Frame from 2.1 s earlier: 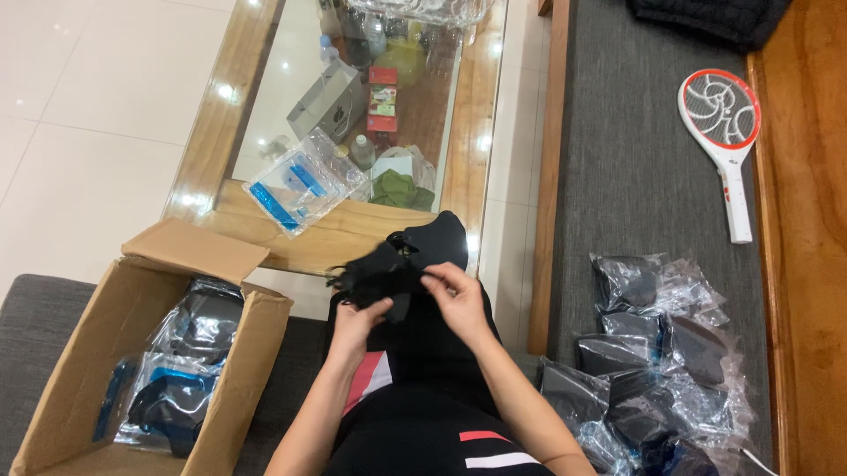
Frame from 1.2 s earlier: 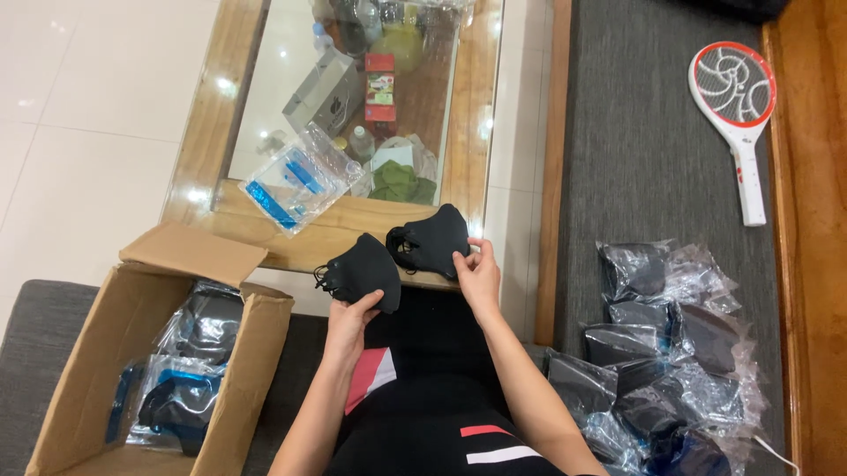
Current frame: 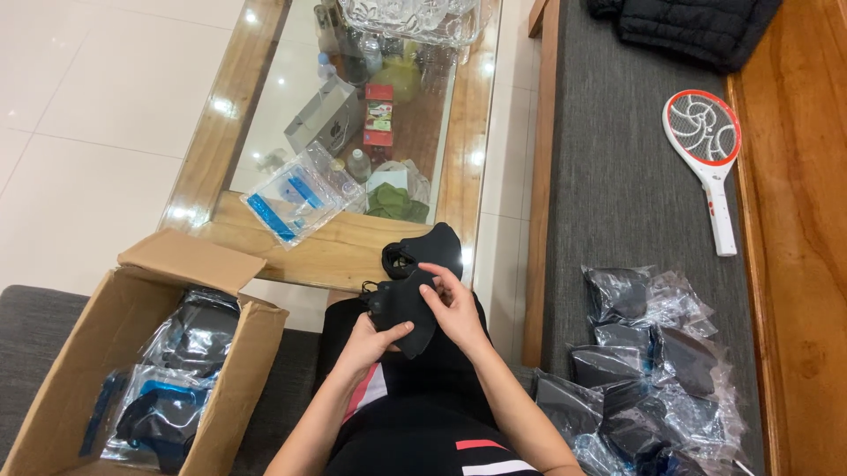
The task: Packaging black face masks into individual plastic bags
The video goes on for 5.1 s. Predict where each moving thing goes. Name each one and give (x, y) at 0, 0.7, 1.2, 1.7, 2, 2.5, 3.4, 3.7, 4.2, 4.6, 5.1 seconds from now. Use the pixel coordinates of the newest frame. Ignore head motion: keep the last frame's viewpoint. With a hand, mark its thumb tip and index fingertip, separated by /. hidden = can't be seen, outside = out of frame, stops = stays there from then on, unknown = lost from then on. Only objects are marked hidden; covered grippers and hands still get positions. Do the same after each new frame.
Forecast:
black face mask: (401, 311) (384, 296) (379, 290) (371, 284) (335, 284) (348, 283) (392, 301) (400, 310) (401, 320) (391, 311) (367, 289)
black face mask: (402, 309) (388, 293) (392, 282) (387, 297) (430, 255) (432, 258) (434, 251) stops
black face mask: hidden hidden hidden hidden (335, 283) (348, 282) (394, 300) (400, 310) (401, 319) (392, 306) (376, 286)
left hand: (415, 325)/(410, 315) (404, 307)/(395, 302) (411, 312)/(395, 298) (393, 315)/(385, 307) (363, 301)/(351, 298) (376, 301)/(361, 294) (412, 314)/(402, 300) (414, 318)/(407, 307) (418, 326)/(412, 320) (409, 314)/(400, 310) (401, 302)/(389, 293)
right hand: (425, 287)/(424, 265) (411, 300)/(413, 292) (415, 301)/(413, 295) (417, 291)/(415, 284) (452, 271)/(453, 268) (457, 271)/(469, 260) (418, 292)/(419, 265) (417, 292)/(418, 265) (418, 288)/(413, 283) (413, 293)/(413, 278) (405, 305)/(403, 296)

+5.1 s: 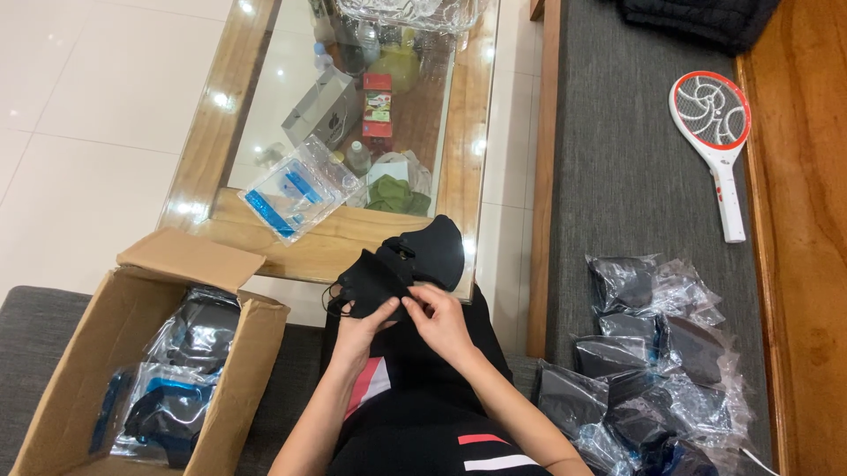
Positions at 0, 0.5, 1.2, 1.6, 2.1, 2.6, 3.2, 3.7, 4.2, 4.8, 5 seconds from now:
black face mask: (367, 284) (372, 278) (353, 278) (360, 279) (401, 291) (401, 297) (400, 279) (427, 252) (429, 249) hidden hidden
black face mask: (376, 282) (414, 260) (430, 250) (431, 250) (434, 241) (434, 241) (434, 241) hidden hidden hidden hidden
left hand: (401, 297)/(389, 288) (385, 296)/(371, 286) (368, 295)/(356, 292) (377, 297)/(364, 290) (412, 310)/(402, 305) (413, 319)/(405, 321) (379, 294)/(376, 296) (373, 296)/(373, 289) (378, 297)/(378, 288) (408, 279)/(397, 226) (411, 275)/(406, 239)
right hand: (405, 300)/(403, 291) (436, 275)/(436, 266) (455, 268)/(460, 259) (453, 268)/(465, 254) (424, 277)/(425, 263) (418, 289)/(420, 265) (421, 278)/(422, 269) (445, 258)/(449, 256) (444, 262)/(468, 242) (426, 269)/(435, 251) (427, 271)/(435, 253)

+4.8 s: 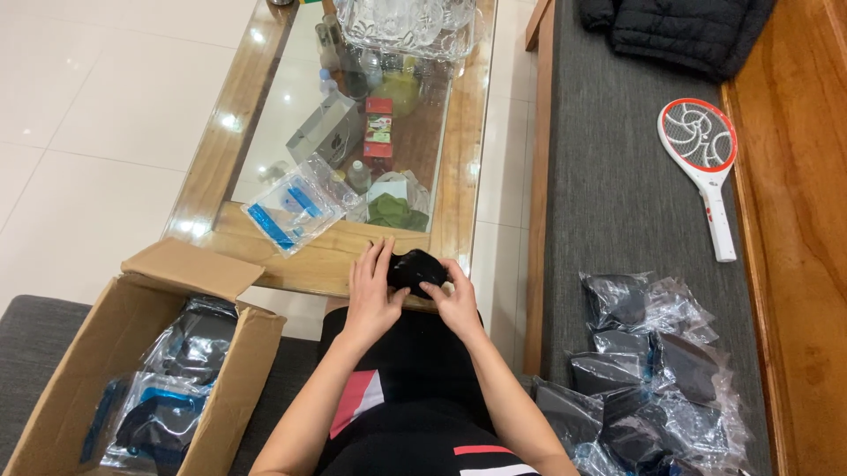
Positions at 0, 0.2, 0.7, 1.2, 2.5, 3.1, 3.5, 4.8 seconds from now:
stack of black face masks: (416, 270) (419, 273) (422, 274) (423, 275) (427, 277) (426, 278) (426, 282) (427, 287)
left hand: (404, 291)/(394, 239) (407, 288)/(403, 253) (416, 294)/(420, 248) (410, 291)/(425, 251) (422, 293)/(430, 259) (417, 299)/(429, 257) (417, 299)/(430, 258) (412, 302)/(434, 263)

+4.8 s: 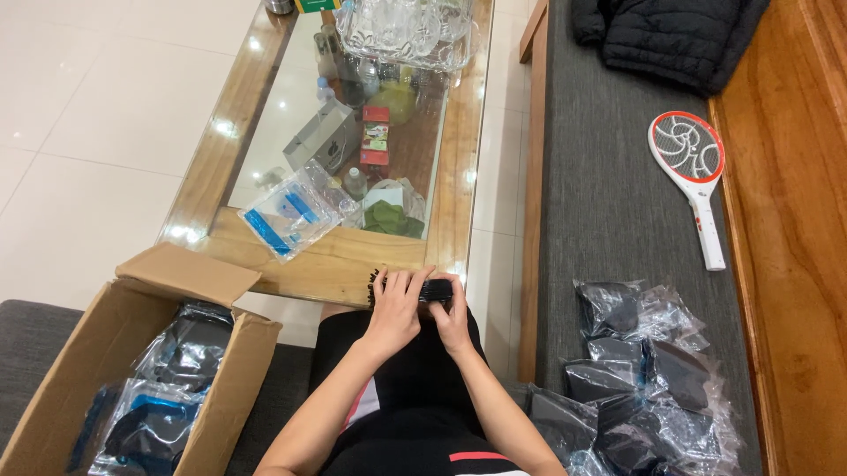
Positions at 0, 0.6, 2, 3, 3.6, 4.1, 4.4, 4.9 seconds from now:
stack of black face masks: (426, 290) (427, 288) (409, 297) (415, 285) (435, 281) (444, 282) (440, 281) (439, 257)
clear plastic bag with blue print: (298, 210) (298, 210) (298, 210) (298, 210) (372, 251) (384, 257) (377, 255) (376, 257)
left hand: (409, 307)/(431, 268) (409, 311)/(430, 269) (415, 285)/(404, 265) (379, 256)/(369, 243) (389, 309)/(385, 282) (401, 277)/(396, 271) (389, 272)/(392, 267) (401, 277)/(394, 272)
right hand: (429, 300)/(434, 277) (429, 300)/(435, 278) (412, 299)/(414, 289) (419, 285)/(425, 283) (440, 284)/(449, 279) (445, 286)/(454, 279) (441, 287)/(449, 277) (437, 263)/(448, 253)

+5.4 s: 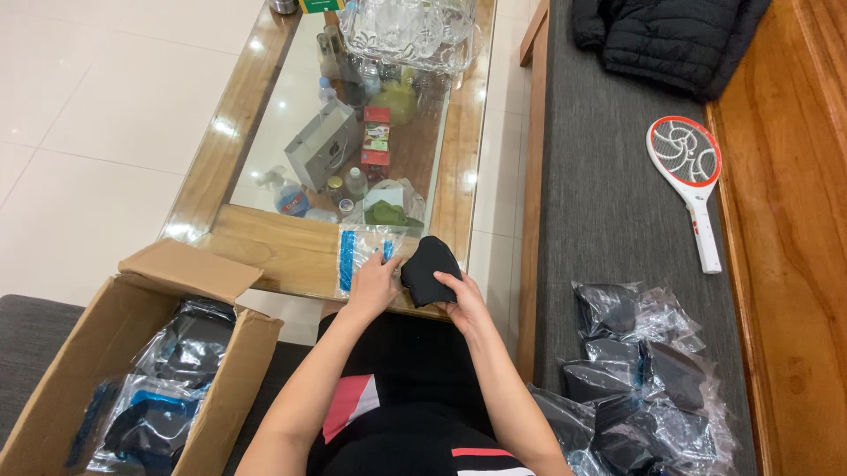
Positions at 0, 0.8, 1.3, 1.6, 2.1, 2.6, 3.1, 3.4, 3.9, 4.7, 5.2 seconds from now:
stack of black face masks: (430, 271) (429, 277) (425, 290) (432, 288) (436, 275) (433, 284) (418, 287) (408, 277) (414, 311) (413, 282) (417, 276)
clear plastic bag with blue print: (376, 258) (375, 260) (383, 238) (387, 241) (411, 240) (420, 261) (398, 273) (406, 276) (412, 311) (413, 278) (417, 273)
left hand: (387, 274)/(399, 262) (390, 279)/(397, 272) (394, 274)/(407, 255) (402, 276)/(422, 252) (411, 287)/(429, 258) (402, 285)/(360, 259) (404, 281)/(394, 270) (423, 292)/(410, 279) (396, 297)/(393, 281) (403, 308)/(396, 262) (408, 290)/(411, 261)
right hand: (431, 271)/(438, 266) (428, 280)/(434, 269) (422, 294)/(428, 278) (422, 289)/(430, 273) (428, 281)/(436, 267) (436, 280)/(440, 273) (428, 299)/(432, 276) stops

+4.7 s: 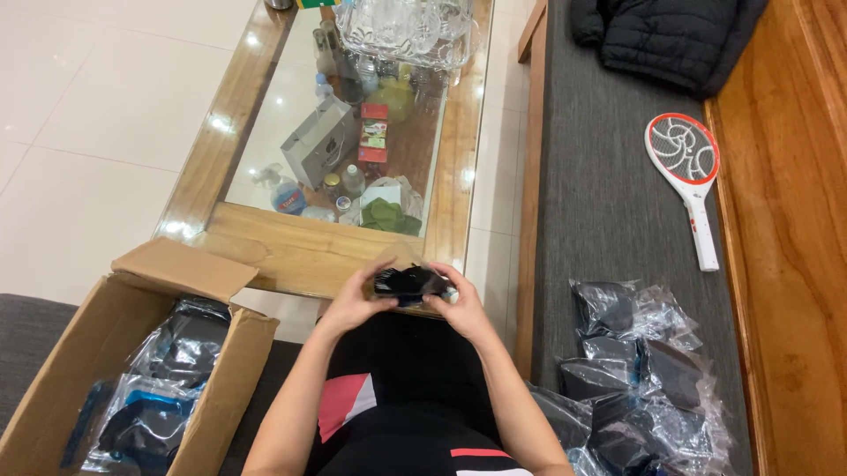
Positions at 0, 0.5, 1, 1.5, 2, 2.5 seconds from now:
stack of black face masks: (410, 282) (414, 276) (418, 277) (424, 282) (552, 303) (670, 453)
clear plastic bag with blue print: (410, 278) (414, 273) (418, 276) (423, 282) (553, 301) (673, 454)
left hand: (400, 308)/(393, 262) (406, 290)/(408, 261) (405, 288)/(410, 262) (405, 290)/(408, 261) (370, 318)/(375, 311) (367, 326)/(372, 320)
right hand: (422, 300)/(430, 263) (424, 294)/(432, 259) (424, 295)/(434, 255) (424, 297)/(433, 268) (561, 314)/(575, 313) (694, 469)/outside

